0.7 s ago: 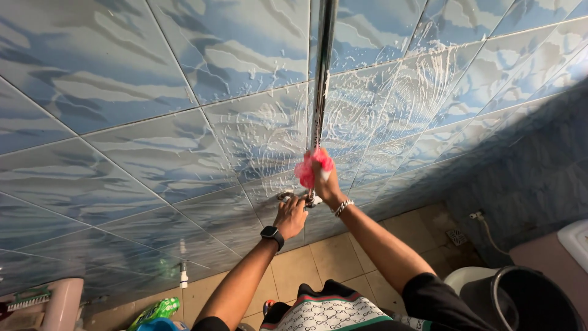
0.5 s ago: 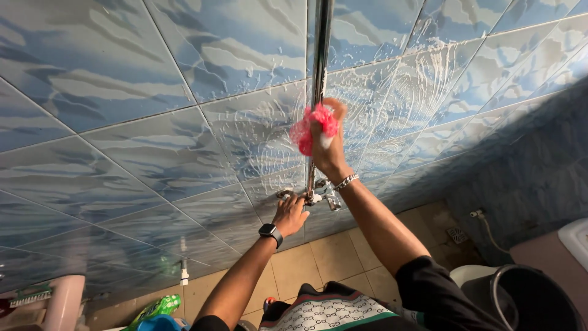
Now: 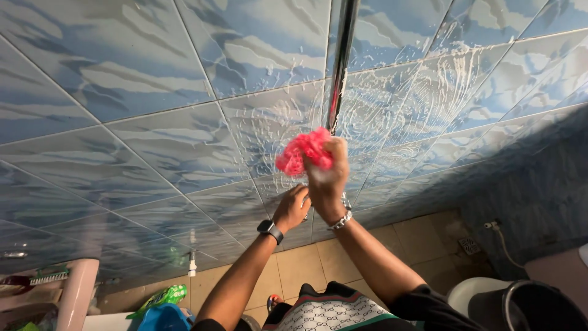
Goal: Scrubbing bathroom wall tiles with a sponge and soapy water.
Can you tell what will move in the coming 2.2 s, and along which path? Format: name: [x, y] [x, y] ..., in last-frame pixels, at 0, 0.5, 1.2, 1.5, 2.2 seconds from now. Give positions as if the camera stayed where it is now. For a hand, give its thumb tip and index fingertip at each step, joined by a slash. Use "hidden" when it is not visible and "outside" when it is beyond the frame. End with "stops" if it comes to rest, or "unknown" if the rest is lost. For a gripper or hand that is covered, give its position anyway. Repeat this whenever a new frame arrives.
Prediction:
pink mesh bath sponge: [305, 153] [263, 108] [239, 123] [266, 159] [266, 171]
left hand: [311, 198]/[312, 188] [302, 197]/[303, 194] [298, 196]/[298, 191] [302, 206]/[302, 201] [299, 207]/[299, 198]
right hand: [303, 150]/[318, 147] [265, 126]/[264, 93] [248, 132]/[236, 105] [263, 171]/[246, 163] [267, 190]/[256, 170]

